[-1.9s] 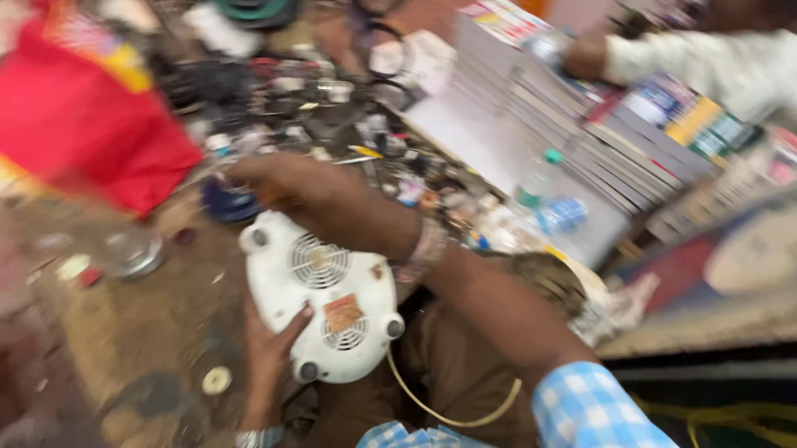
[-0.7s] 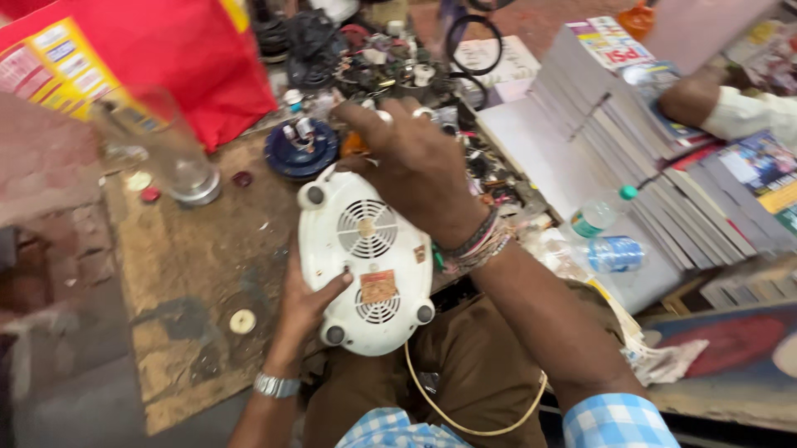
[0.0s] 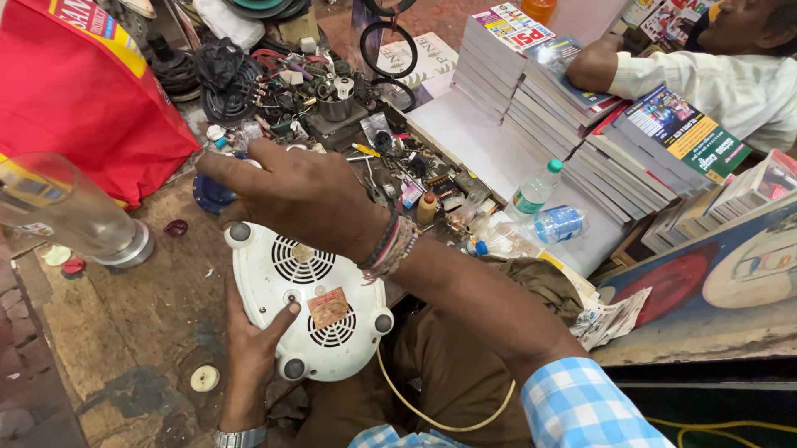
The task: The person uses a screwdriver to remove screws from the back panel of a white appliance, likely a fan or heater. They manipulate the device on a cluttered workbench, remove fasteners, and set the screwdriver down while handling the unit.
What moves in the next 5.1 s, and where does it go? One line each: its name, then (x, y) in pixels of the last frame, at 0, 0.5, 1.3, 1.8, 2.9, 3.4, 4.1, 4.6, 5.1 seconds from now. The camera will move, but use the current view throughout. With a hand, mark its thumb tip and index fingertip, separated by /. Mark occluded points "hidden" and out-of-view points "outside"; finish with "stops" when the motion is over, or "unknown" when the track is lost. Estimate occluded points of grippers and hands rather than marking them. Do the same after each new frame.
white oval appliance with cord: (311, 292) (312, 296) (309, 297) (311, 296) (284, 242) (278, 241) (273, 237) (268, 237) (277, 238)
orange-handled screwdriver: (235, 182) (239, 192) (235, 192) hidden (446, 224) (376, 253) (344, 237) (332, 229) (341, 232)
left hand: (296, 306)/(245, 259) (297, 311)/(246, 264) (296, 311)/(243, 265) (297, 313)/(242, 268) (337, 311)/(301, 259) (320, 306)/(323, 262) (318, 309)/(318, 259) (314, 303)/(314, 256) (321, 322)/(327, 263)
right hand: (226, 215)/(207, 164) (210, 205)/(181, 162) (222, 207)/(188, 162) (224, 221)/(198, 178) (446, 229)/(474, 185) (380, 263)/(370, 213) (343, 253)/(324, 197) (328, 252)/(307, 195) (332, 252)/(298, 205)

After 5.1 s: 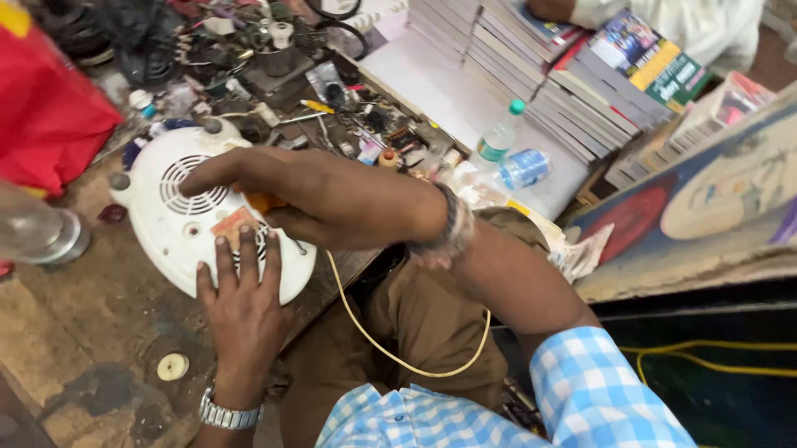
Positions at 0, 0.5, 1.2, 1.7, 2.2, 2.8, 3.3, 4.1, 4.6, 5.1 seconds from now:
orange-handled screwdriver: (264, 203) (282, 193) hidden hidden hidden hidden hidden hidden hidden hidden
left hand: (279, 298)/(274, 236) (286, 299)/(275, 235) (297, 276)/(273, 219) (292, 271)/(263, 216) (293, 280)/(273, 227) (285, 276)/(266, 230) (287, 280)/(276, 223) (287, 281)/(276, 233) (285, 275)/(275, 223) (288, 281)/(272, 225)
right hand: (260, 227)/(199, 176) (278, 218)/(248, 153) (271, 150)/(265, 144) (228, 169)/(215, 169) (237, 145)/(223, 144) (204, 151)/(198, 156) (215, 129)/(198, 146) (182, 168)/(183, 176) (207, 164)/(204, 167) (195, 153)/(184, 147)

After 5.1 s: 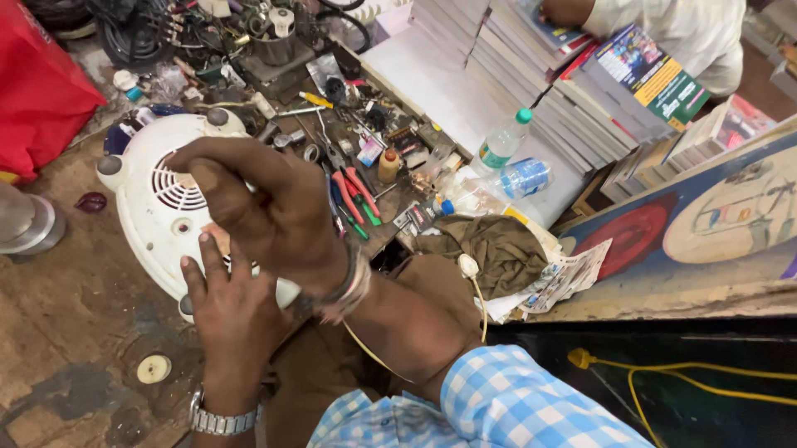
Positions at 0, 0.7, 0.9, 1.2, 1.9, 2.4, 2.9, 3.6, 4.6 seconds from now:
white oval appliance with cord: (199, 214) (207, 210) (209, 217) (206, 223) (203, 224) (198, 223) (196, 231) (193, 229) (202, 226)
orange-handled screwdriver: hidden hidden hidden (281, 198) (309, 225) (307, 202) (364, 202) (259, 263) hidden
left hand: (284, 294)/(270, 235) (281, 295)/(272, 237) (294, 311)/(277, 243) (294, 312)/(269, 236) (292, 310)/(263, 235) (292, 303)/(263, 234) (270, 336)/(248, 279) (209, 316)/(240, 266) (184, 310)/(217, 261)
right hand: (205, 178)/(190, 167) (273, 176)/(269, 181) (216, 209)/(205, 182) (271, 224)/(270, 156) (310, 258)/(316, 224) (293, 224)/(303, 198) (342, 212)/(359, 162) (249, 281)/(237, 211) (166, 217)/(172, 230)

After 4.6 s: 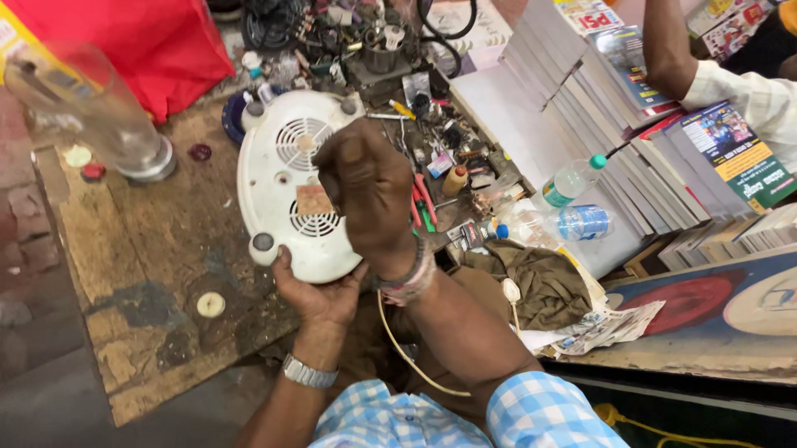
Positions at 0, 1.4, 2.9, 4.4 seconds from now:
orange-handled screwdriver: hidden (363, 206) (372, 155) (377, 225)
left hand: (279, 248)/(306, 219) (269, 240)/(305, 210) (275, 243)/(315, 215) (263, 243)/(236, 229)
right hand: (344, 148)/(328, 165) (370, 133)/(349, 148) (341, 169)/(361, 119) (356, 238)/(367, 210)

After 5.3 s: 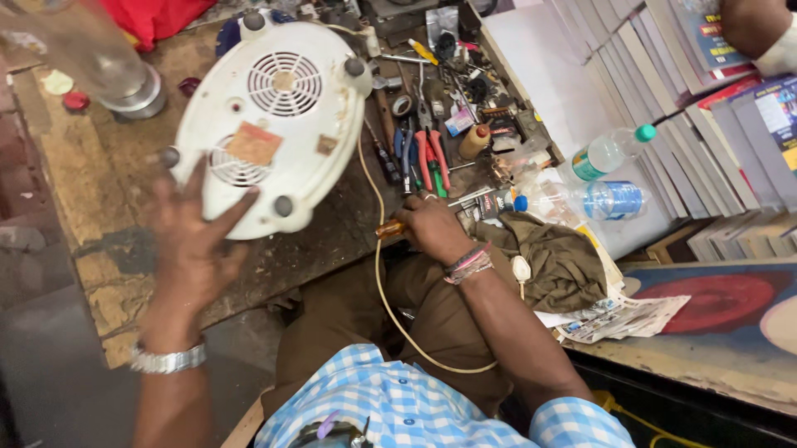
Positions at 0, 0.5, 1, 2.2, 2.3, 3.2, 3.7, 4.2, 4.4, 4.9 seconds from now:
white oval appliance with cord: (269, 127) (257, 130) (252, 132) (258, 128) stops
left hand: (248, 246)/(259, 193) (264, 237)/(238, 177) (271, 238)/(233, 182) (283, 234)/(250, 178) (284, 237)/(250, 179) (287, 234)/(253, 181) stops
right hand: (406, 229)/(397, 217) (407, 227)/(400, 220) (407, 214)/(406, 210) (394, 220)/(394, 217) (394, 221)/(393, 218) (433, 141)/(426, 120) (439, 139)/(432, 117) (435, 128)/(428, 105) stops

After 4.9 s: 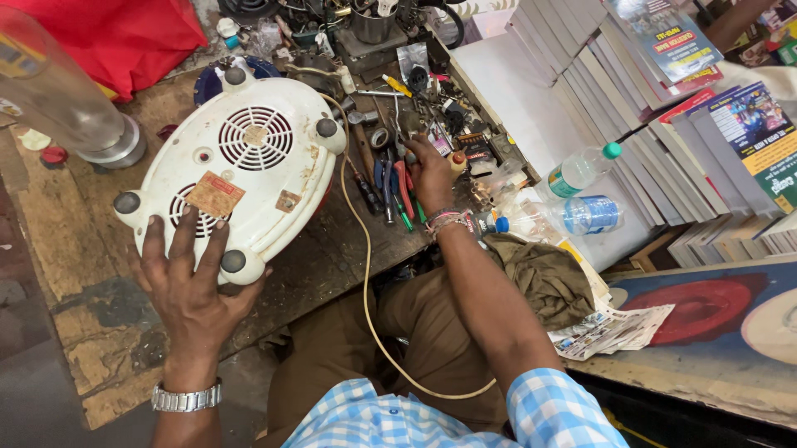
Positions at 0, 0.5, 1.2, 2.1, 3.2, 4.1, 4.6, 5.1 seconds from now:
orange-handled screwdriver: hidden hidden hidden (449, 260) (496, 269) (451, 282) (433, 274) hidden
left hand: (268, 273)/(229, 226) (270, 275)/(231, 227) (269, 275)/(230, 230) (350, 206)/(374, 198) (355, 204)/(374, 179) (401, 180)/(398, 161) (335, 275)/(335, 258) (324, 288)/(315, 273)
right hand: (415, 160)/(407, 140) (418, 158)/(408, 137) (411, 164)/(403, 145) (466, 294)/(474, 262) (522, 305)/(537, 275) (458, 309)/(462, 284) (441, 297)/(440, 276) (418, 159)/(414, 144)

